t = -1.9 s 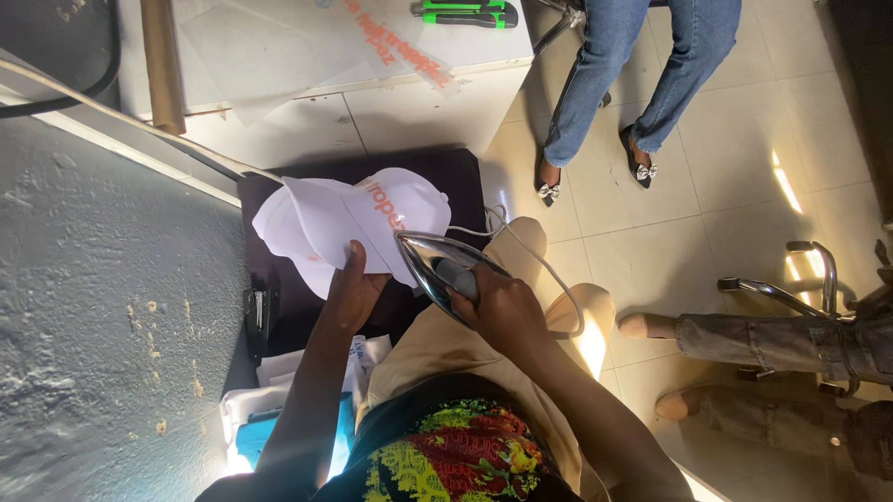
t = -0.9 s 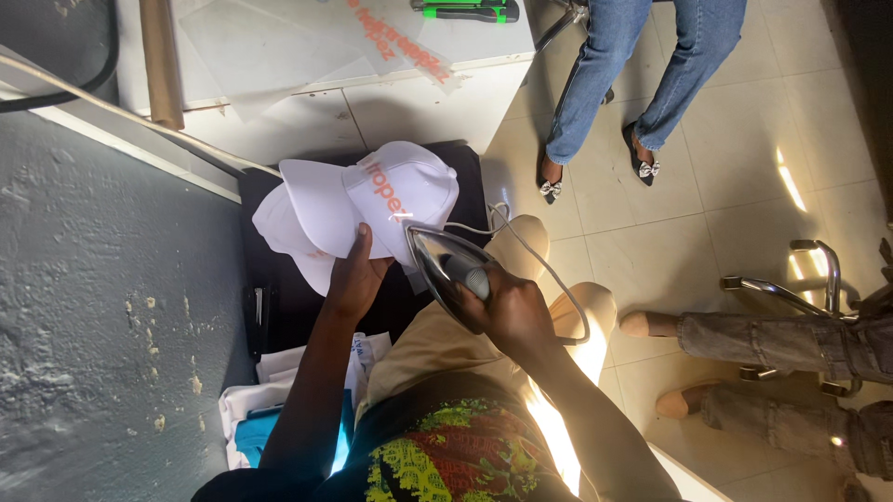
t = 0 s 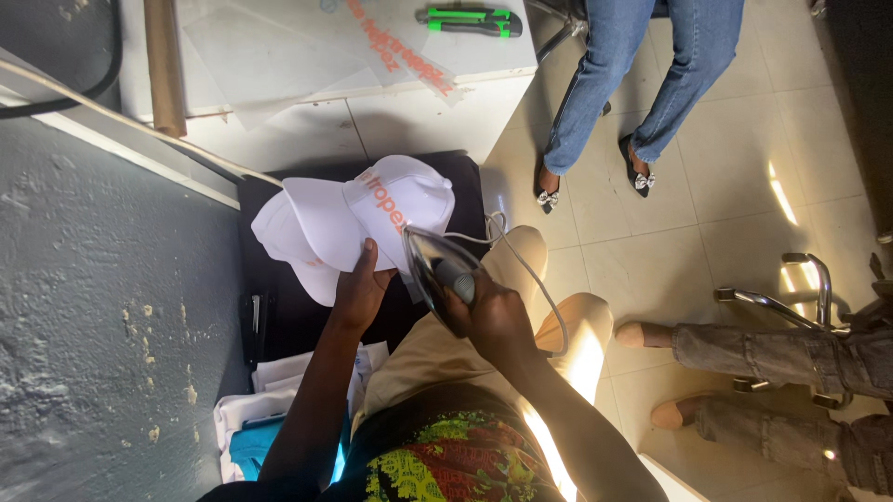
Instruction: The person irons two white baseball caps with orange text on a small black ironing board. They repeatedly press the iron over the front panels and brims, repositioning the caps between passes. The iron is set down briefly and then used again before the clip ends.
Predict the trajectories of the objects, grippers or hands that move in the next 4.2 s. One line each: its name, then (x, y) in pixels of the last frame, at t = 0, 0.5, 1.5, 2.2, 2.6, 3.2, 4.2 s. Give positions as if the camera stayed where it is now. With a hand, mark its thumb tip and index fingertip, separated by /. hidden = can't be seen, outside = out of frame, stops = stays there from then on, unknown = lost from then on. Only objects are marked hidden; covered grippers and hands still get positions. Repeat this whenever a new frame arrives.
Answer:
white baseball cap with orange text: (373, 212) (367, 216) (364, 225) (364, 219) (365, 219) (368, 220) (387, 228)
chrome and grey clothes iron: (445, 276) (446, 274) (446, 271) (454, 272) stops
left hand: (366, 237)/(384, 215) (294, 264)/(362, 204) (299, 248)/(350, 206) (299, 262)/(359, 210) (289, 273)/(364, 213) (301, 278)/(366, 214) (372, 275)/(390, 230)
right hand: (444, 294)/(469, 289) (442, 289)/(471, 285) (446, 288)/(472, 284) (459, 290)/(483, 287) (475, 294)/(492, 297) (465, 297)/(488, 293) (461, 296)/(482, 294)

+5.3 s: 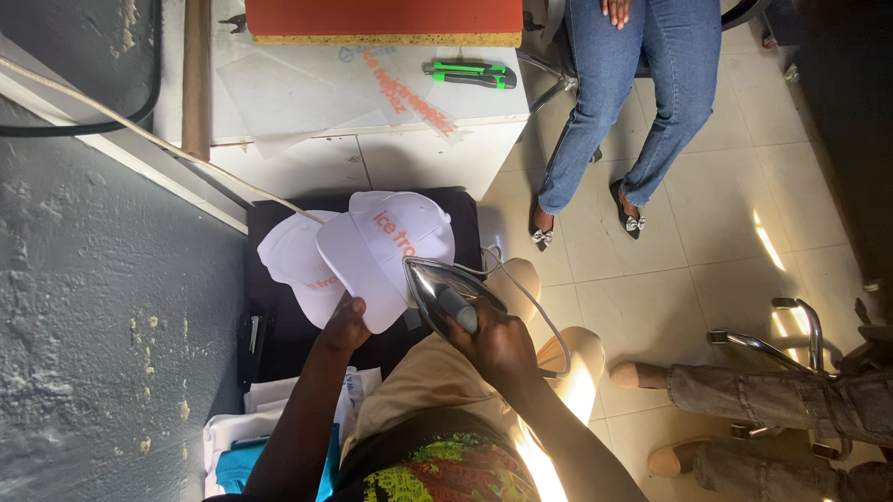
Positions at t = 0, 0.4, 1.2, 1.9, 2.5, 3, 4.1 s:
left hand: (358, 296)/(386, 266) (376, 314)/(399, 276) (373, 322)/(386, 271) (379, 326)/(390, 276) (385, 334)/(387, 284) (389, 341)/(392, 296) (373, 319)/(393, 273)

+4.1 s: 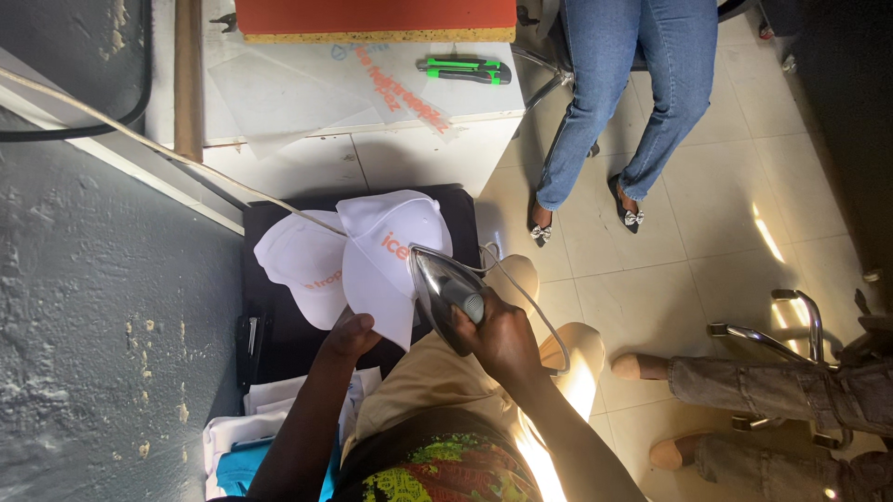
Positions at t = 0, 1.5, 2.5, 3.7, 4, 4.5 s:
left hand: (370, 317)/(389, 271) (405, 338)/(401, 267) (403, 341)/(401, 269) (375, 307)/(389, 261) (379, 316)/(389, 270) (386, 329)/(393, 273)

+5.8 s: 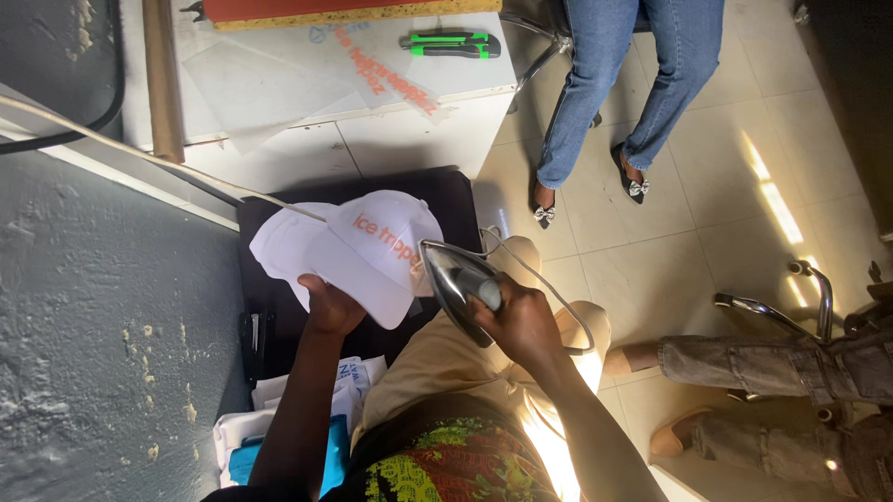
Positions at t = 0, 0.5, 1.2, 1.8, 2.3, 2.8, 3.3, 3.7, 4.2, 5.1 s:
white baseball cap with orange text: (375, 251) (386, 248) (388, 246) (385, 242) (389, 243) (385, 236) (391, 239) (393, 244) (390, 249) (397, 248)
left hand: (287, 268)/(364, 225) (381, 298)/(388, 267) (388, 301)/(398, 265) (368, 295)/(378, 260) (371, 297)/(383, 266) (344, 279)/(366, 242) (353, 283)/(375, 249) (359, 293)/(381, 261) (325, 268)/(360, 225) (363, 272)/(388, 233)
right hand: (470, 303)/(491, 298) (453, 303)/(477, 299) (453, 294)/(477, 289) (461, 301)/(482, 296) (457, 305)/(478, 299) (472, 304)/(495, 303) (465, 305)/(487, 298) (459, 310)/(482, 298) (475, 308)/(496, 302) (473, 310)/(495, 304)

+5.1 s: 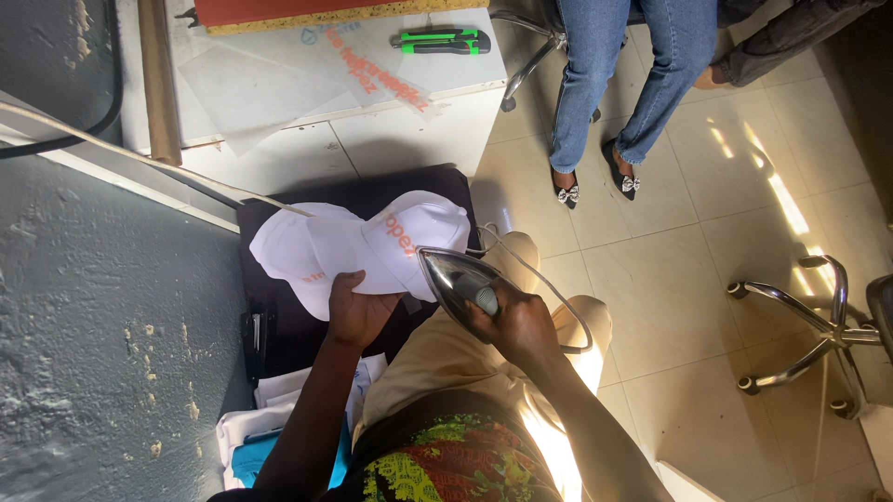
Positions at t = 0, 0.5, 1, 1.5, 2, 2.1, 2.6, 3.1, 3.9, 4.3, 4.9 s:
white baseball cap with orange text: (391, 245) (395, 242) (397, 234) (401, 233) (402, 235) (402, 235) (401, 249) (402, 248) stops
left hand: (357, 271)/(381, 231) (373, 274)/(397, 242) (393, 288)/(410, 268) (392, 295)/(402, 275) (408, 298)/(418, 269) (405, 306)/(414, 280) (368, 312)/(401, 267) (380, 279)/(389, 267) (419, 328)/(413, 267) (411, 338)/(400, 280) (408, 334)/(402, 276)

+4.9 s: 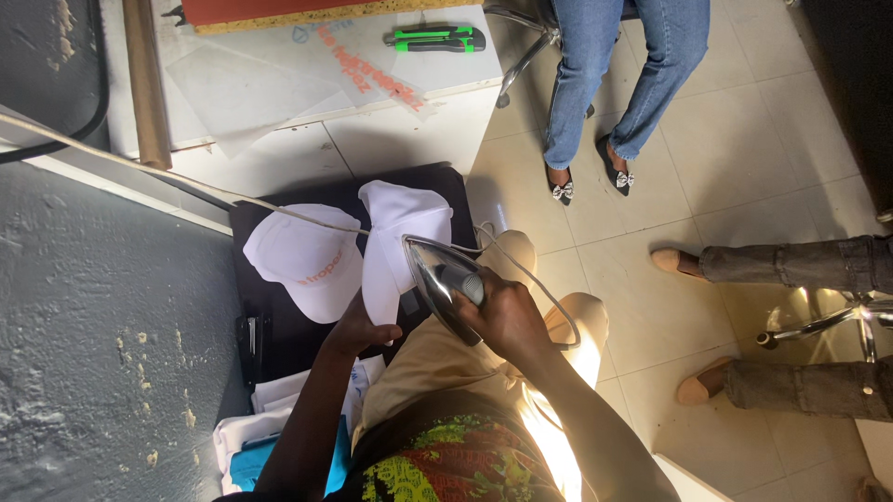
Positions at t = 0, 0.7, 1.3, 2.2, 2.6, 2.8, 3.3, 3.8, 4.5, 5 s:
white baseball cap with orange text: (403, 250) (336, 265) (335, 262) (361, 246) (385, 246) (393, 247) (401, 242) (387, 240) (377, 230) (379, 232)
chrome and grey clothes iron: (448, 283) (364, 136) (240, 62) (249, 65) stops
clear transfer film strip: hidden hidden hidden (369, 248) (397, 253) (404, 254) (416, 252) (424, 250) (424, 254) (451, 260)
left hand: (404, 334)/(396, 276) (325, 327)/(327, 280) (306, 339)/(322, 280) (326, 278)/(352, 237) (360, 279)/(381, 239) (360, 276)/(381, 241) (344, 253)/(379, 232) (312, 223)/(370, 204) (278, 206)/(343, 186) (281, 207)/(343, 191)
right hand: (453, 296)/(475, 287) (394, 133)/(387, 158) (267, 64)/(267, 67) (375, 224)/(355, 216) (401, 226)/(398, 221) (412, 230)/(410, 225) (431, 238)/(425, 232) (437, 245)/(428, 238) (447, 260)/(439, 259) (473, 264)/(463, 256)

